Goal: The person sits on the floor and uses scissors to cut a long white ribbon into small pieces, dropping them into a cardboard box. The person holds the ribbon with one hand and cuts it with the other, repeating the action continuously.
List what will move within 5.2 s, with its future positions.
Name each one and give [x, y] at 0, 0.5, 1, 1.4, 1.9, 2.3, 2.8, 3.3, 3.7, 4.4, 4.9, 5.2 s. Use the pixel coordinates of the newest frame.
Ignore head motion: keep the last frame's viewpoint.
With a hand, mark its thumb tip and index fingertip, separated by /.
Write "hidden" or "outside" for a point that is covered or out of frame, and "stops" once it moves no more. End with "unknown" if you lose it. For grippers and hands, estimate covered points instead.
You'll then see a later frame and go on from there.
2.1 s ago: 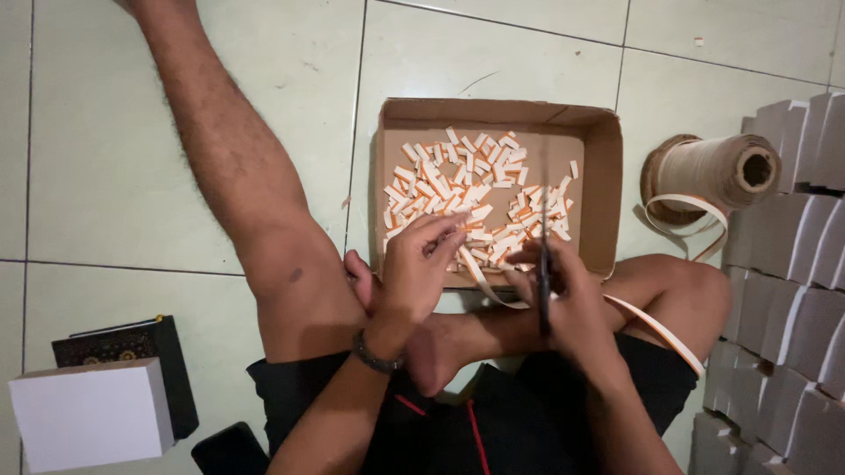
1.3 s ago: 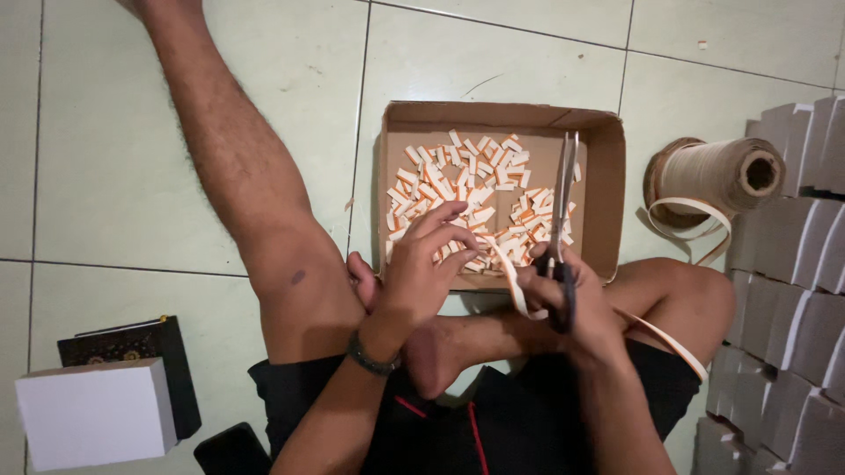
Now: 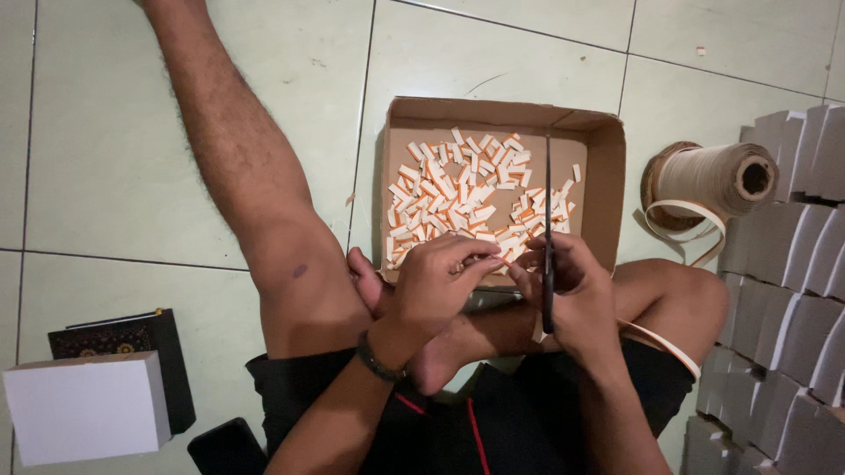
black-handled scissors: [548, 240] [552, 239] [551, 243] [544, 244] [546, 309] [489, 302] [479, 260] [480, 259] [483, 259] [525, 247] [541, 251] [558, 243]
long white ribbon with orange edge: [631, 325] [630, 324] [630, 327] [629, 326] [595, 302] [597, 305] [593, 300] [595, 302] [597, 296] [615, 303] [625, 317] [634, 327]
left hand: [495, 257]/[502, 244] [496, 260]/[505, 256] [501, 265]/[506, 257] [503, 269]/[509, 261] [466, 232]/[469, 230] [459, 227]/[461, 221] [466, 236]/[470, 228] [466, 232]/[468, 224] [468, 235]/[471, 228] [464, 230]/[460, 206] [484, 254]/[480, 250] [486, 257]/[485, 254]
right hand: [507, 273]/[531, 244] [512, 272]/[536, 242] [513, 275]/[537, 244] [507, 281]/[528, 247] [521, 362]/[532, 297] [482, 343]/[471, 325] [465, 306]/[456, 277] [465, 304]/[455, 282] [466, 303]/[458, 280] [502, 275]/[520, 253] [505, 286]/[520, 259] [525, 286]/[535, 259]

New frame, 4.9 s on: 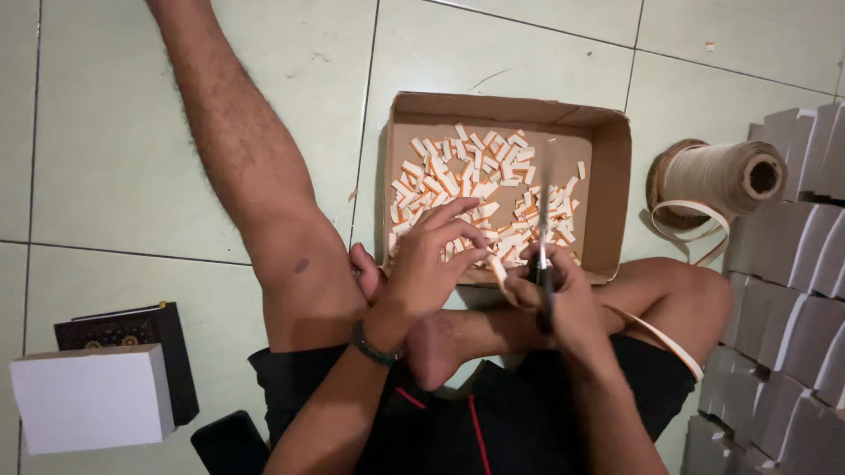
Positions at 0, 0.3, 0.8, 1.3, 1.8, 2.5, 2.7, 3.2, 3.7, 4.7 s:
black-handled scissors: [544, 248] [561, 240] [574, 238] [576, 245] [560, 252] [577, 249] [577, 249] [577, 249] [597, 248] [642, 268]
long white ribbon with orange edge: [629, 315] [637, 326] [636, 323] [636, 333] [636, 333] [637, 336] [635, 335] [635, 335] [640, 337] [575, 305]
left hand: [487, 251]/[483, 247] [489, 254]/[488, 251] [488, 259]/[486, 254] [502, 259]/[501, 248] [505, 263]/[499, 237] [509, 259]/[506, 243] [509, 258]/[509, 245] [513, 264]/[511, 258] [508, 262]/[514, 255] [492, 240]/[490, 240]
right hand: [507, 283]/[523, 256] [528, 283]/[538, 256] [530, 260]/[558, 237] [524, 268]/[553, 245] [530, 271]/[557, 249] [523, 274]/[550, 246] [520, 275]/[547, 249] [518, 275]/[548, 245] [530, 273]/[558, 250] [575, 311]/[579, 270]

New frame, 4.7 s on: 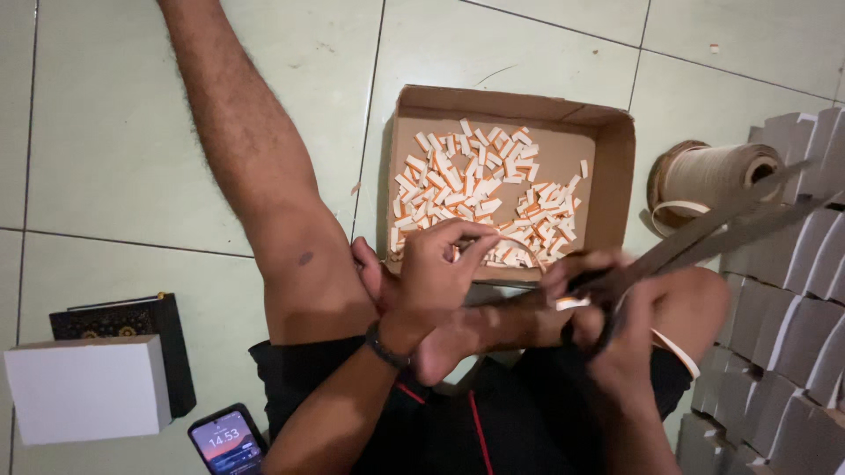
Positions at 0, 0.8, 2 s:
black-handled scissors: [650, 267] [501, 258] [498, 256]
long white ribbon with orange edge: [581, 302] [609, 301] [615, 301]
left hand: [499, 236]/[496, 236] [485, 224]/[486, 221] [489, 227]/[489, 221]
right hand: [582, 309]/[585, 268] [481, 303]/[474, 280] [483, 294]/[474, 269]

